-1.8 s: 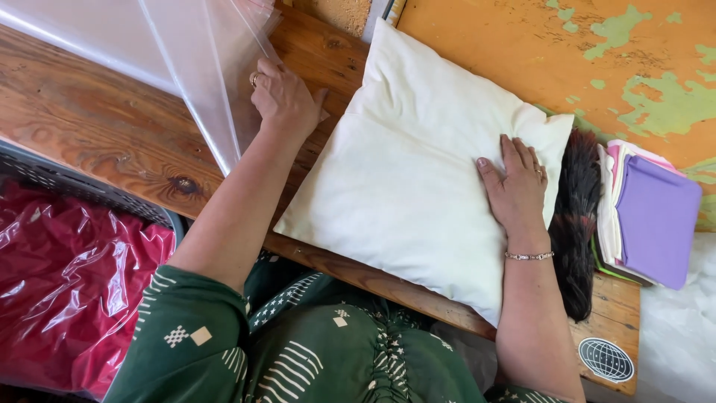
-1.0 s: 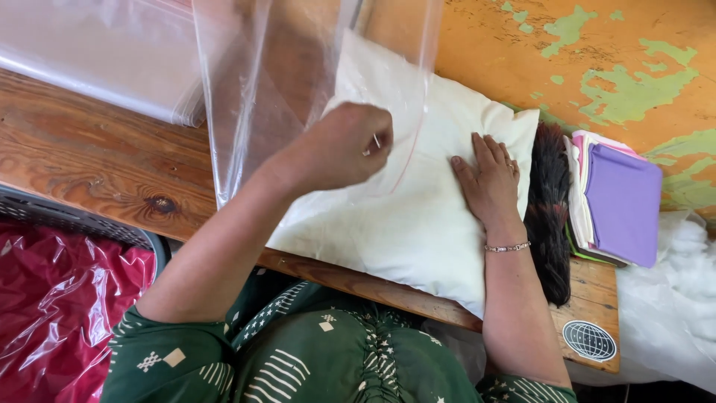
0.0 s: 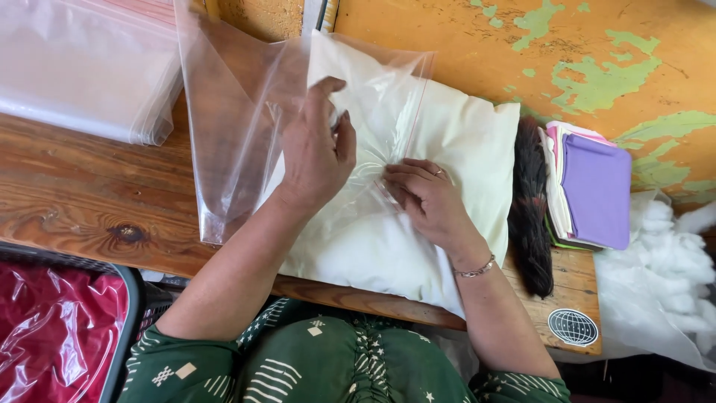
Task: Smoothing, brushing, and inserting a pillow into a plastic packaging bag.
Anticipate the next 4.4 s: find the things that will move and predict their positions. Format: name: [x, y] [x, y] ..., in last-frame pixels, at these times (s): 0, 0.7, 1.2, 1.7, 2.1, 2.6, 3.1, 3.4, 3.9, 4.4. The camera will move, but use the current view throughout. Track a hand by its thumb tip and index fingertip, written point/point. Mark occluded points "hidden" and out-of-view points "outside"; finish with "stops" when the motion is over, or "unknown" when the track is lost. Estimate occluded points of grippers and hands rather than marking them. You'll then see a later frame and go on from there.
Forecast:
white square pillow: [386, 179] [390, 181] [429, 193] [448, 218] [612, 204] [471, 247] [471, 244] [457, 245] [438, 203] [420, 193]
clear plastic zip bag: [293, 134] [286, 134] [275, 128] [269, 130] [293, 152] [285, 143] [284, 140] [281, 136] [269, 126] [268, 123]
left hand: [340, 119]/[342, 90] [381, 196]/[355, 166] [371, 191]/[342, 147] [360, 146]/[350, 110] [379, 187]/[377, 164] [369, 144]/[376, 140] [383, 164]/[381, 150] [385, 155]/[386, 145] [387, 179]/[393, 168] [396, 197]/[410, 192]
right hand: [395, 186]/[384, 179] [404, 143]/[430, 95] [442, 175]/[468, 171] [442, 242]/[460, 219] [624, 235]/[695, 199] [474, 273]/[441, 254] [464, 266]/[456, 169] [450, 257]/[401, 184] [435, 199]/[419, 149] [396, 212]/[399, 213]

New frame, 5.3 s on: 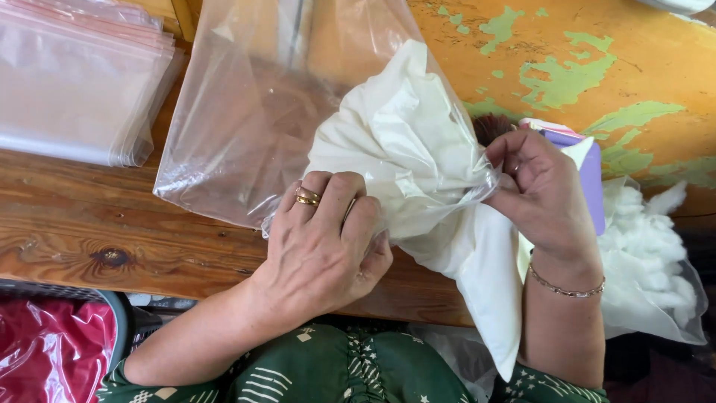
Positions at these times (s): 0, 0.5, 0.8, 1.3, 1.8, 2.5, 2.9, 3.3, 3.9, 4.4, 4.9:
white square pillow: [436, 185] [424, 232] [400, 221] [381, 218] [351, 185] [340, 184] [340, 174] [396, 211] [380, 198] stops
clear plastic zip bag: [313, 118] [279, 163] [278, 156] [270, 150] [258, 140] [249, 134] [251, 140] [300, 168] [299, 152] [274, 160] [270, 155]
left hand: [374, 228]/[360, 221] [405, 189]/[392, 143] [403, 183]/[403, 130] [403, 182]/[403, 131] [415, 187]/[411, 132] [398, 180]/[392, 130] [412, 183]/[405, 132] [449, 203]/[436, 148] [463, 184]/[454, 135] [442, 158]/[415, 115] [411, 137]/[416, 138]
right hand: [468, 186]/[485, 162] [425, 219]/[458, 135] [450, 199]/[473, 164] [390, 315]/[421, 225] [364, 240]/[379, 201] [413, 228]/[435, 194] [415, 249]/[440, 194] [476, 278]/[475, 266] [453, 261]/[450, 252] [482, 241]/[467, 236] [472, 260]/[450, 259]

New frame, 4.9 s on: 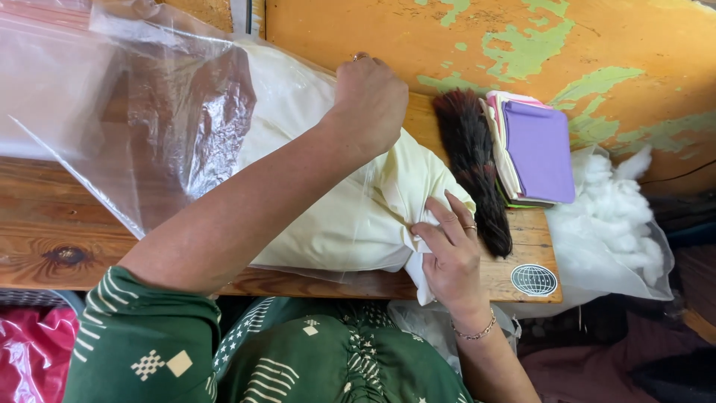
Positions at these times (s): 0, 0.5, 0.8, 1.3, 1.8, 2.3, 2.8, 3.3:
white square pillow: [341, 174] [314, 146] [361, 177] [314, 153] [325, 152] [362, 163] [354, 170] [343, 172]
clear plastic zip bag: [229, 140] [257, 112] [287, 140] [274, 137] [274, 135] [328, 165] [321, 166] [326, 174]
left hand: [374, 114]/[380, 115] [448, 177]/[448, 172] [431, 139]/[415, 97] [415, 179]/[408, 116] [424, 192]/[418, 130] [472, 204]/[458, 134] [458, 229]/[469, 166] [454, 217]/[452, 147]
right hand: [438, 231]/[416, 232] [422, 223]/[415, 227] [457, 223]/[458, 226] [406, 211]/[417, 193] [398, 230]/[456, 177] [469, 207]/[473, 190] [430, 232]/[432, 238] [453, 220]/[458, 207]

